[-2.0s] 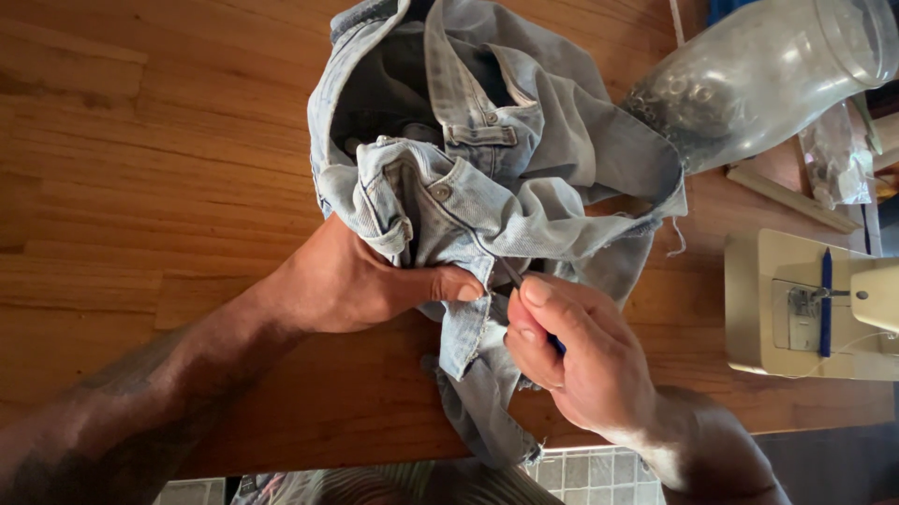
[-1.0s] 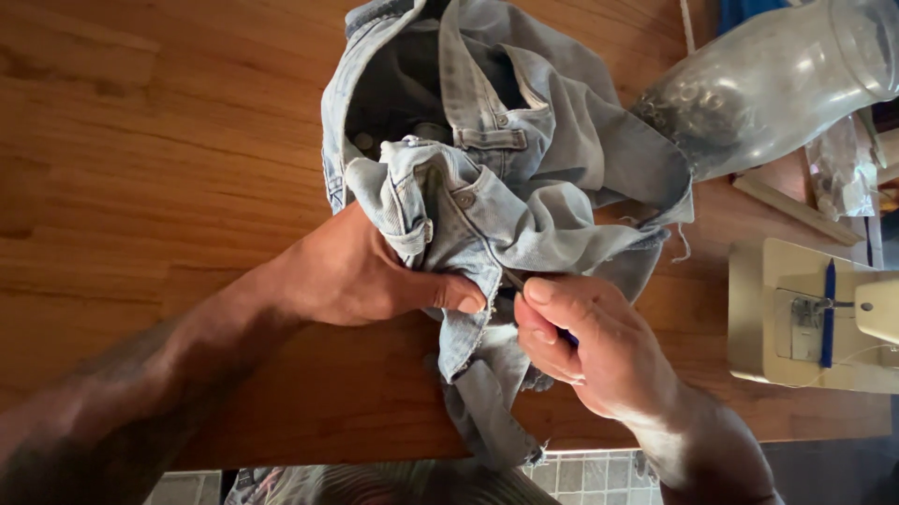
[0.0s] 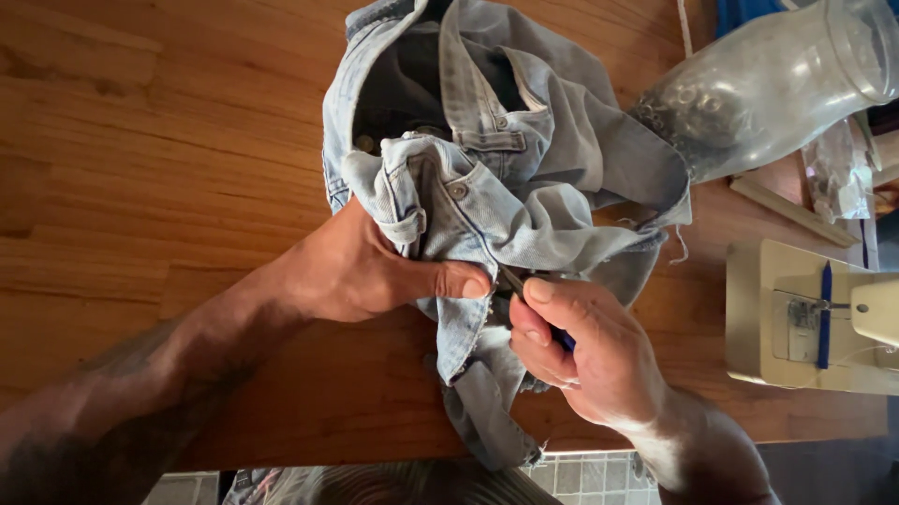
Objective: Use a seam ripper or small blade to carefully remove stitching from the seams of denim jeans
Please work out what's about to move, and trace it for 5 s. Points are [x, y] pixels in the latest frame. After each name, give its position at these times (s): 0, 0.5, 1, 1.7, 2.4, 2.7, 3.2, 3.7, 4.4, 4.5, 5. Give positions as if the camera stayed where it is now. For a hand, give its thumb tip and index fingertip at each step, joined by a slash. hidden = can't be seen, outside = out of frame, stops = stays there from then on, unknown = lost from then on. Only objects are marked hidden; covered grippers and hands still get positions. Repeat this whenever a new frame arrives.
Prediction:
small blue-handled thread snips: [544, 317] [542, 319] [541, 320] [535, 320] [531, 321] [528, 324] [534, 324] [532, 319] [532, 321] [532, 321] [574, 322]
left hand: [486, 288]/[501, 210] [481, 287]/[496, 213] [487, 285]/[503, 204] [484, 290]/[498, 213] [482, 285]/[493, 208] [482, 290]/[493, 198] [478, 290]/[493, 212] [481, 293]/[495, 204] [482, 288]/[499, 206] [481, 290]/[493, 207] [485, 291]/[506, 238]
right hand: [537, 286]/[544, 345] [531, 288]/[545, 350] [532, 291]/[539, 347] [528, 289]/[533, 347] [530, 288]/[520, 349] [524, 292]/[521, 352] [529, 292]/[522, 349] [528, 286]/[523, 349] [529, 287]/[522, 350] [530, 289]/[524, 349] [551, 326]/[544, 334]

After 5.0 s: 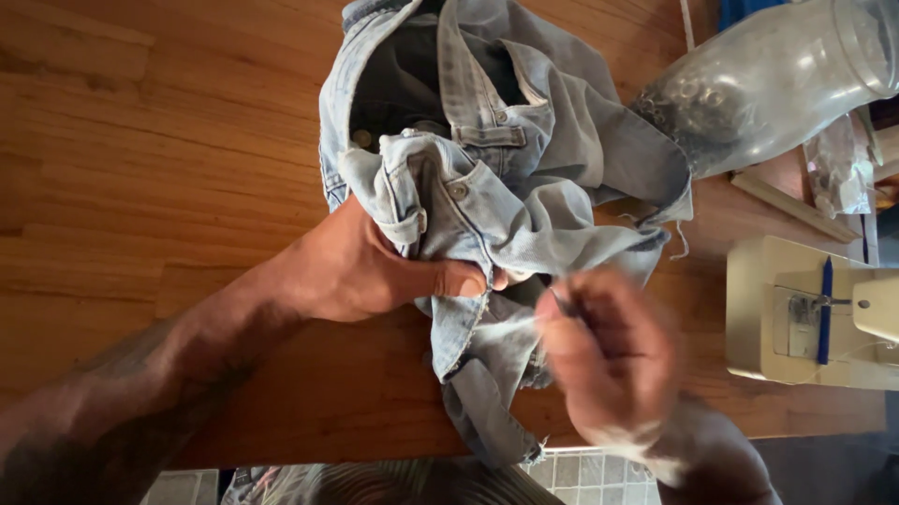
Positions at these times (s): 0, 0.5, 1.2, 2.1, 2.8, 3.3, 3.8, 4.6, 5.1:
small blue-handled thread snips: [579, 320] [604, 273] [547, 314] [544, 307] [546, 308] [543, 309] [541, 307] [535, 310] [529, 309]
left hand: [488, 289]/[509, 235] [479, 292]/[508, 209] [492, 280]/[506, 197] [490, 281]/[496, 188] [488, 282]/[496, 195] [488, 286]/[499, 185] [488, 286]/[501, 201] [484, 287]/[496, 202] [486, 291]/[500, 217]
right hand: [556, 324]/[548, 332] [582, 222]/[579, 229] [545, 299]/[541, 358] [538, 279]/[537, 334] [542, 275]/[545, 335] [540, 271]/[542, 333] [532, 269]/[534, 330] [532, 273]/[528, 334] [529, 273]/[525, 333]

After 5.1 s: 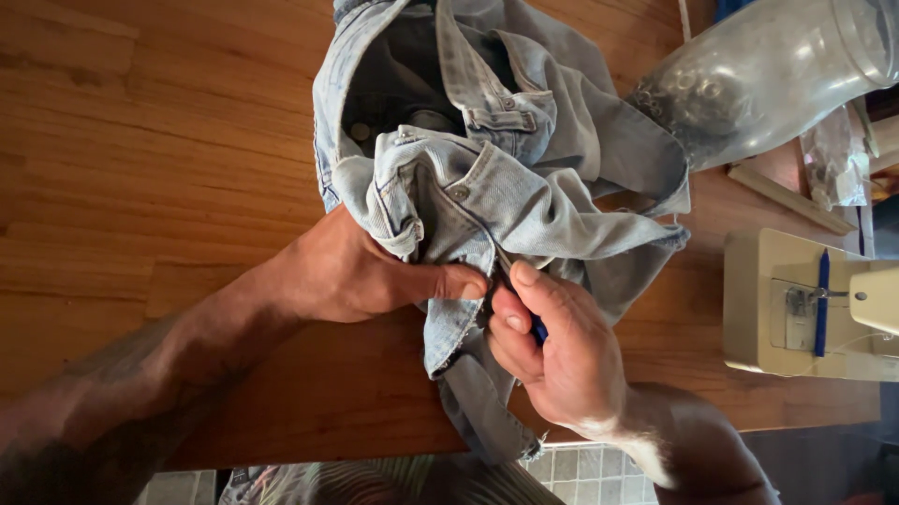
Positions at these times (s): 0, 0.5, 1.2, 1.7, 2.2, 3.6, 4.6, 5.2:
small blue-handled thread snips: [525, 306] [528, 308] [525, 309] [527, 306] [525, 309] [613, 224] [535, 279] [538, 284]
left hand: [481, 288]/[494, 213] [479, 291]/[494, 195] [478, 298]/[490, 221] [479, 297]/[490, 203] [477, 295]/[489, 205] [468, 290]/[499, 221] [471, 294]/[490, 271] [466, 296]/[493, 237]
right hand: [525, 269]/[521, 329] [527, 271]/[517, 333] [520, 275]/[523, 331] [528, 272]/[513, 331] [528, 276]/[515, 336] [576, 228]/[577, 188] [520, 264]/[510, 305] [518, 275]/[528, 316]

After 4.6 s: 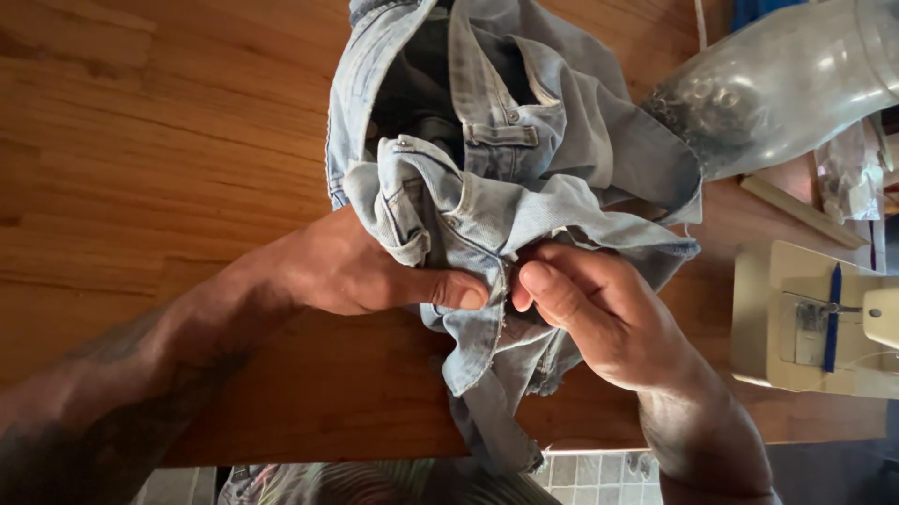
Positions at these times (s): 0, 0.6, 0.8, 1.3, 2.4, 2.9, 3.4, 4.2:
left hand: [485, 301]/[503, 279] [479, 303]/[507, 243] [479, 306]/[504, 262] [482, 308]/[503, 257] [476, 310]/[501, 261] [482, 308]/[506, 265] [481, 308]/[514, 241] [479, 310]/[507, 245]
right hand: [533, 272]/[521, 312] [531, 283]/[539, 324] [532, 286]/[543, 327] [539, 277]/[537, 327] [534, 271]/[529, 325] [534, 272]/[536, 329] stops

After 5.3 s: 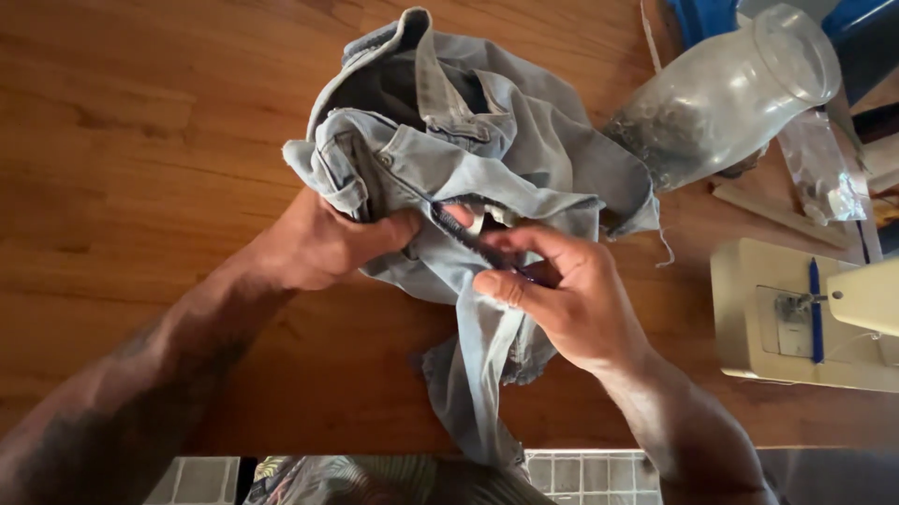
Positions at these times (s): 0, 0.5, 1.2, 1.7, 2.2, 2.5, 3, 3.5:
light blue denim jeans: [471, 182] [463, 193] [421, 166] [447, 172] [458, 199] [468, 191] [457, 192] [450, 193]
small blue-handled thread snips: [523, 271] [515, 257] [542, 319] [578, 372] [554, 262] [549, 232] [521, 288] [523, 292]
left hand: [418, 218]/[425, 191] [452, 234]/[436, 145] [390, 143]/[350, 92] [402, 164]/[383, 115] [465, 277]/[472, 249] [463, 257]/[459, 252] [464, 254]/[460, 224] [466, 266]/[466, 230]
right hand: [481, 285]/[479, 258] [482, 268]/[493, 258] [497, 341]/[513, 339] [518, 395]/[560, 393] [491, 250]/[502, 233] [492, 240]/[487, 214] [527, 289]/[526, 333] [517, 276]/[541, 333]

